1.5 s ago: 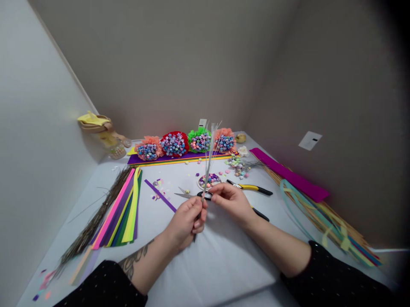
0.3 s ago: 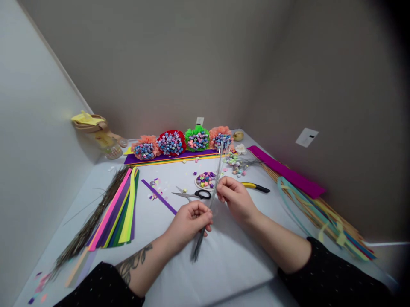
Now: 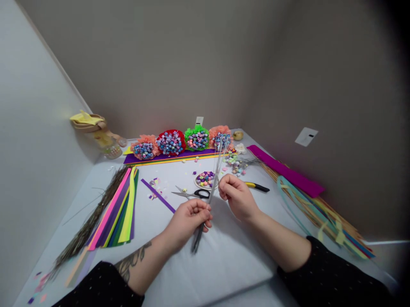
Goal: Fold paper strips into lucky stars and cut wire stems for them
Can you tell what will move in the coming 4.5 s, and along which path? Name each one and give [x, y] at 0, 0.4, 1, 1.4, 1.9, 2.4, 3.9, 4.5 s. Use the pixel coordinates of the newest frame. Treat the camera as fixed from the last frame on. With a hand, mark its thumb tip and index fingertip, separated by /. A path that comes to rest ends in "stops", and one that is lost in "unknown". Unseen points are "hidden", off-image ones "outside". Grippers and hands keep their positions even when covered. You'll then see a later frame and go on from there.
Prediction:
bundle of thin silver wires: [211, 199] [211, 199] [223, 202] [222, 203] [217, 210] [89, 232] [72, 249] [72, 249]
single thin silver wire: hidden hidden hidden hidden [248, 175] [239, 170] [171, 197] [172, 209]
yellow and black pliers: [247, 188] [247, 188] [247, 188] [247, 188] [247, 188] [247, 188] [247, 197] [198, 231]
left hand: [212, 211]/[209, 211] [212, 209]/[209, 213] [213, 215]/[211, 221] [212, 215]/[211, 221] [206, 217]/[202, 223] [104, 212]/[101, 223] [163, 196]/[164, 194] [162, 210]/[168, 202]
right hand: [220, 185]/[223, 190] [228, 174]/[229, 174] [257, 157]/[253, 156] [255, 158]/[255, 160] [286, 152]/[285, 155] [260, 155]/[261, 159] [245, 202]/[252, 211] [197, 254]/[187, 224]

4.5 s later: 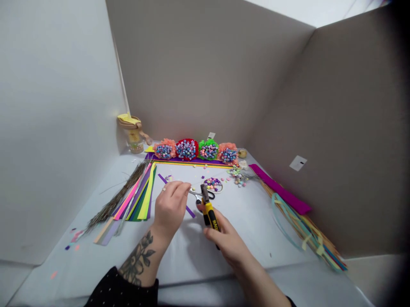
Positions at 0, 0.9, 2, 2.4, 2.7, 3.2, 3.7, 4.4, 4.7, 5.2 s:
yellow and black pliers: [209, 211] [205, 205] [208, 204] [206, 207] [207, 206] [210, 206] [213, 209] [214, 205] stops
left hand: [187, 190]/[191, 185] [190, 193]/[194, 191] [179, 187]/[180, 180] [193, 195]/[193, 197] stops
right hand: [206, 230]/[199, 208] [199, 218]/[199, 215] [202, 213]/[201, 215] [200, 214]/[199, 219] [201, 213]/[202, 223] [204, 212]/[203, 216] [209, 213]/[207, 235] [208, 211]/[204, 214] [207, 211]/[202, 211] [206, 211]/[204, 216]

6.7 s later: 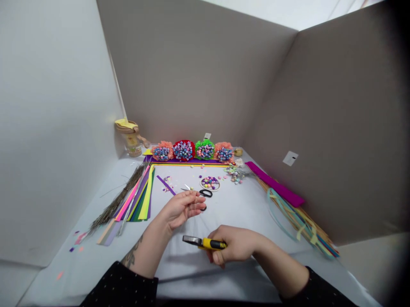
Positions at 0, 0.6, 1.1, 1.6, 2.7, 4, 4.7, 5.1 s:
single thin silver wire: [197, 209] [177, 198] [186, 191] [188, 187] [194, 183] hidden hidden hidden
yellow and black pliers: [207, 243] [234, 209] [239, 187] [214, 183] [213, 187] [207, 196] [206, 196] [209, 191]
left hand: [197, 196]/[198, 196] [180, 183]/[179, 182] [186, 193]/[187, 192] [186, 189]/[187, 186] [191, 182]/[191, 183] [167, 171]/[164, 171] [169, 169]/[167, 172] [163, 171]/[158, 165]
right hand: [213, 266]/[218, 266] [233, 223]/[235, 221] [232, 191]/[232, 193] [210, 189]/[211, 193] [210, 194]/[210, 197] [208, 201]/[205, 206] [208, 201]/[205, 208] [208, 200]/[210, 204]

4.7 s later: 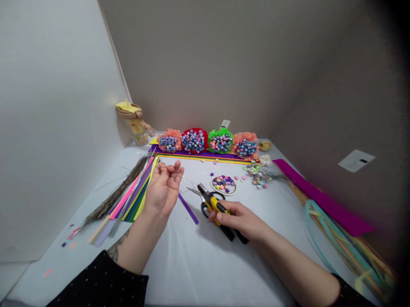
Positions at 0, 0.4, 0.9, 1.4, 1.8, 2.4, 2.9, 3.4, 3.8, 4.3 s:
yellow and black pliers: [215, 206] [219, 198] [219, 199] [219, 198] [218, 198] [220, 203] [225, 196] stops
left hand: [168, 165]/[165, 169] [157, 170]/[152, 161] [194, 185]/[196, 183] [196, 187]/[198, 186] [196, 188]/[198, 187] [198, 186]/[201, 187] [195, 186]/[198, 186] [199, 190]/[201, 192] stops
right hand: [216, 216]/[211, 221] [217, 211]/[219, 215] [218, 211]/[216, 208] [217, 210]/[215, 209] [217, 211]/[215, 212] [233, 209]/[224, 219] [227, 211]/[219, 203] [226, 205]/[220, 198] [224, 206]/[218, 198] [222, 207]/[217, 199]

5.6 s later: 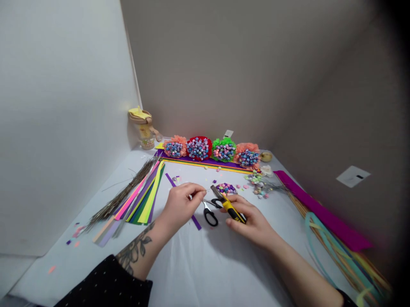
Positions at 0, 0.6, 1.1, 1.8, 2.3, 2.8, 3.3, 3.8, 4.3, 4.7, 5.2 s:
single thin silver wire: [207, 191] [203, 188] hidden hidden hidden [182, 196] stops
yellow and black pliers: [227, 206] [233, 204] [262, 227] [277, 229] stops
small pale yellow paper star: [204, 194] [204, 194] [204, 194] [204, 194] [206, 191] [209, 189] [219, 204] [218, 203] [219, 205] [219, 206] [218, 208]
left hand: [203, 193]/[206, 195] [199, 192]/[203, 192] [202, 192]/[200, 190] [200, 190]/[203, 189] [204, 194]/[206, 195] [211, 189]/[208, 186] [223, 205]/[219, 203] [220, 203]/[217, 202] [223, 206]/[220, 205] [221, 205]/[219, 205] [218, 208]/[218, 207]
right hand: [227, 219]/[222, 214] [236, 213]/[231, 214] [270, 231]/[256, 217] [250, 199]/[243, 184] [228, 206]/[216, 199] [226, 202]/[217, 197] [232, 209]/[226, 208] [232, 209]/[225, 207] [230, 210]/[225, 210] [230, 210]/[225, 211] [231, 210]/[225, 215]

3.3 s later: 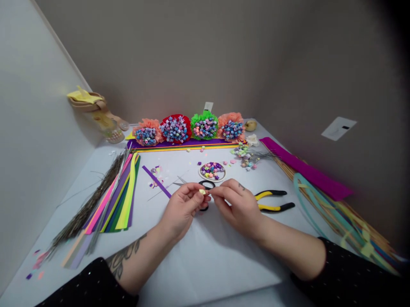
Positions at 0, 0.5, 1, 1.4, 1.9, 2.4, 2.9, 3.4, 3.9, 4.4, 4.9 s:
right hand: [217, 194]/[210, 194] [217, 194]/[209, 193] [215, 195]/[210, 196] [215, 195]/[210, 197] [216, 195]/[211, 200] [215, 195]/[209, 199] [214, 194]/[209, 199] [214, 194]/[214, 199] stops

